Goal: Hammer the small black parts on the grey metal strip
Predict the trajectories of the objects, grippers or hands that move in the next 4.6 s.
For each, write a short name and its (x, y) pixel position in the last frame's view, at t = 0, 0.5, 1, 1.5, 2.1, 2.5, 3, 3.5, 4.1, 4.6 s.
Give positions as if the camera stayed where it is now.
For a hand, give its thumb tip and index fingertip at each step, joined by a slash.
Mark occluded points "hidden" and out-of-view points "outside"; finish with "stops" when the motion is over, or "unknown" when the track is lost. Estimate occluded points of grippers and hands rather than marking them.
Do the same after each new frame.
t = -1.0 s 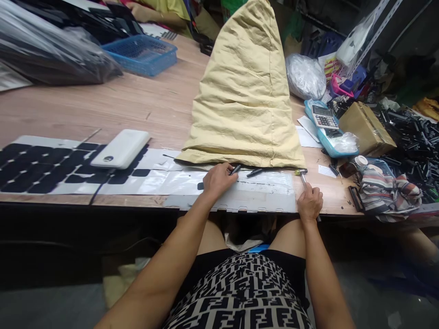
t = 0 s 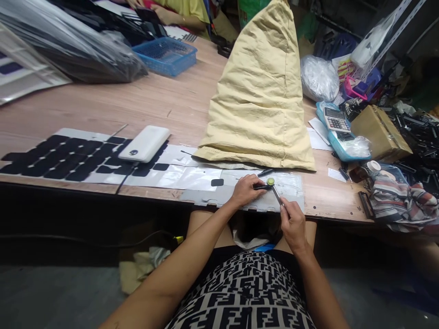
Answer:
small hammer with yellow-green head: (277, 195) (277, 195) (314, 184) (313, 184) (312, 184) (313, 184) (279, 191) (278, 191) (310, 185) (311, 183)
small black part: (263, 186) (262, 187) (263, 190) (261, 203) hidden hidden hidden hidden hidden hidden
small black part: (265, 173) (265, 173) (265, 173) (265, 173) (265, 173) (265, 178) (263, 183) (264, 183) (264, 185) (262, 196)
left hand: (264, 190)/(264, 187) (264, 190)/(264, 187) (263, 193)/(262, 190) (261, 207)/(261, 203) (264, 181)/(261, 179) (265, 180)/(263, 178) (265, 186)/(265, 182) (265, 186)/(266, 182) (266, 188)/(264, 185) (261, 201)/(262, 196)
right hand: (282, 207)/(278, 197) (284, 206)/(278, 197) (317, 195)/(315, 188) (317, 195)/(315, 188) (316, 194)/(315, 187) (317, 194)/(315, 187) (285, 201)/(281, 193) (283, 202)/(278, 193) (313, 194)/(312, 187) (315, 192)/(313, 186)

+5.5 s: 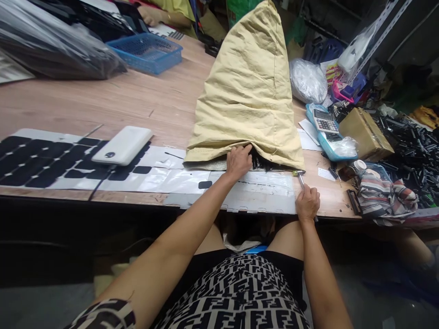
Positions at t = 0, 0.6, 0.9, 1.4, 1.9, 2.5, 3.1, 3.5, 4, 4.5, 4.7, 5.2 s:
small hammer with yellow-green head: (302, 183) (302, 183) (302, 183) (302, 182) (294, 187) (267, 201) (296, 187) (303, 181) stops
small black part: hidden hidden (254, 177) (251, 182) (256, 188) (255, 190) (255, 190) (255, 196) hidden hidden hidden hidden
small black part: hidden hidden hidden (251, 171) (251, 171) (251, 171) (251, 171) (251, 171) (251, 171) (249, 170) (250, 173) (256, 185)
left hand: (250, 157)/(252, 150) (260, 169)/(257, 168) (257, 182)/(260, 178) (251, 185)/(251, 180) (256, 192)/(256, 188) (256, 192)/(257, 189) (255, 192)/(257, 189) (257, 198)/(257, 195) (248, 231)/(251, 225) (253, 171)/(248, 173) (248, 178)/(245, 180) (252, 188)/(252, 185)
right hand: (305, 192)/(304, 185) (305, 192)/(304, 186) (305, 192)/(304, 185) (305, 192)/(304, 186) (296, 198)/(294, 191) (274, 212)/(267, 201) (299, 197)/(297, 189) (306, 190)/(304, 184) stops

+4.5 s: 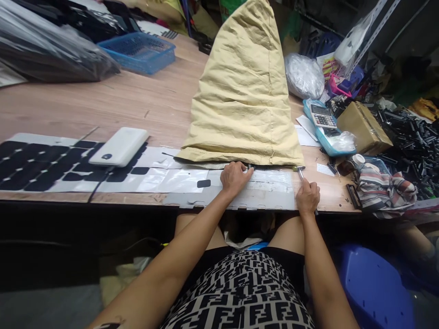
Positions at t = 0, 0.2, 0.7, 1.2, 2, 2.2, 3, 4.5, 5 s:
small black part: (248, 167) (249, 170) (255, 181) (257, 179) (254, 167) stops
left hand: (252, 168)/(247, 170) (247, 175)/(244, 177) (252, 185)/(251, 182) (253, 184)/(253, 181) (224, 255)/(216, 270) (211, 242)/(196, 264) (96, 248)/(123, 232) unknown

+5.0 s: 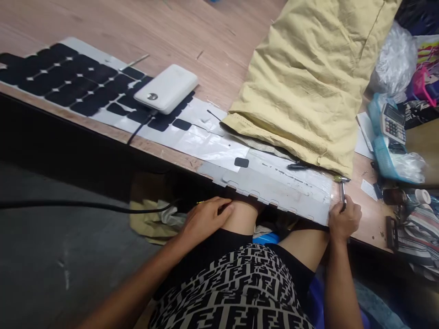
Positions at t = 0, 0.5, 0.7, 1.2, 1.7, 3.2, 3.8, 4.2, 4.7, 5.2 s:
small hammer with yellow-green head: (342, 193) (342, 194) (342, 193) (310, 202) (312, 199) (351, 195) (350, 195) (351, 195) (352, 195) (344, 196)
small black part: (297, 166) (296, 168) (297, 178) (296, 179) (296, 179) (284, 212) hidden hidden hidden hidden
small black part: hidden hidden hidden hidden hidden hidden hidden (293, 161) (290, 177) (291, 177)
left hand: (234, 203)/(234, 205) (295, 170)/(295, 166) (295, 180)/(295, 177) (295, 183)/(298, 178) (295, 183)/(298, 179) (281, 214)/(285, 210) (295, 186)/(292, 179) (295, 164)/(291, 163) (290, 181)/(292, 176) (291, 180)/(292, 175)
right hand: (343, 204)/(345, 195) (342, 205)/(344, 197) (343, 205)/(345, 199) (312, 214)/(310, 201) (314, 214)/(312, 199) (351, 205)/(353, 197) (351, 204)/(353, 197) (351, 204)/(353, 198) (349, 204)/(353, 197) (345, 208)/(344, 197)

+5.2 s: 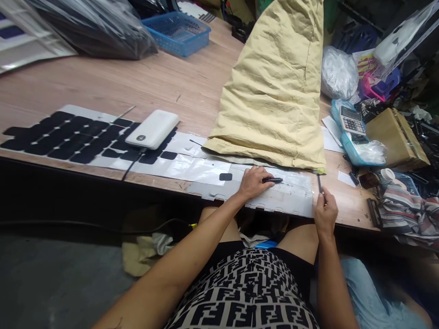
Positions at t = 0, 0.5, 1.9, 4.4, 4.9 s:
small hammer with yellow-green head: (320, 186) (284, 192) (314, 190) stops
small black part: (272, 180) (271, 180) (265, 225) hidden hidden
left hand: (273, 183)/(273, 179) (273, 182)/(275, 178) (264, 227)/(266, 224) unknown
right hand: (321, 195)/(320, 186) (292, 201)/(287, 191) (319, 199)/(318, 191) stops

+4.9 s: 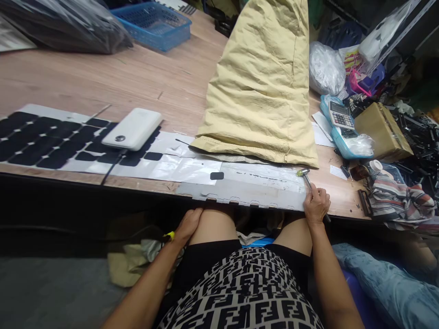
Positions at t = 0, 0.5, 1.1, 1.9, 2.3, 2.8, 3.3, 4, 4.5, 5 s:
small hammer with yellow-green head: (308, 183) (308, 182) (307, 182) (308, 183) (308, 183) (308, 183) (285, 189) (285, 190) (312, 179) (312, 180)
small black part: hidden hidden hidden hidden (278, 159) (269, 179) (269, 178) (268, 178) (271, 181) hidden
left hand: (203, 206)/(201, 216) (205, 200)/(206, 209) (224, 237)/(224, 226) (274, 151)/(277, 138) (277, 161)/(273, 154) (267, 183)/(269, 177) (267, 181)/(269, 177) (267, 180)/(270, 177) (268, 184)/(269, 182) (257, 232)/(262, 226)
right hand: (312, 194)/(311, 185) (313, 193)/(311, 184) (312, 192)/(310, 184) (312, 194)/(310, 184) (312, 194)/(311, 184) (313, 193)/(311, 184) (291, 198)/(286, 188) (291, 199)/(286, 189) (317, 189)/(315, 182) (316, 189)/(315, 181)

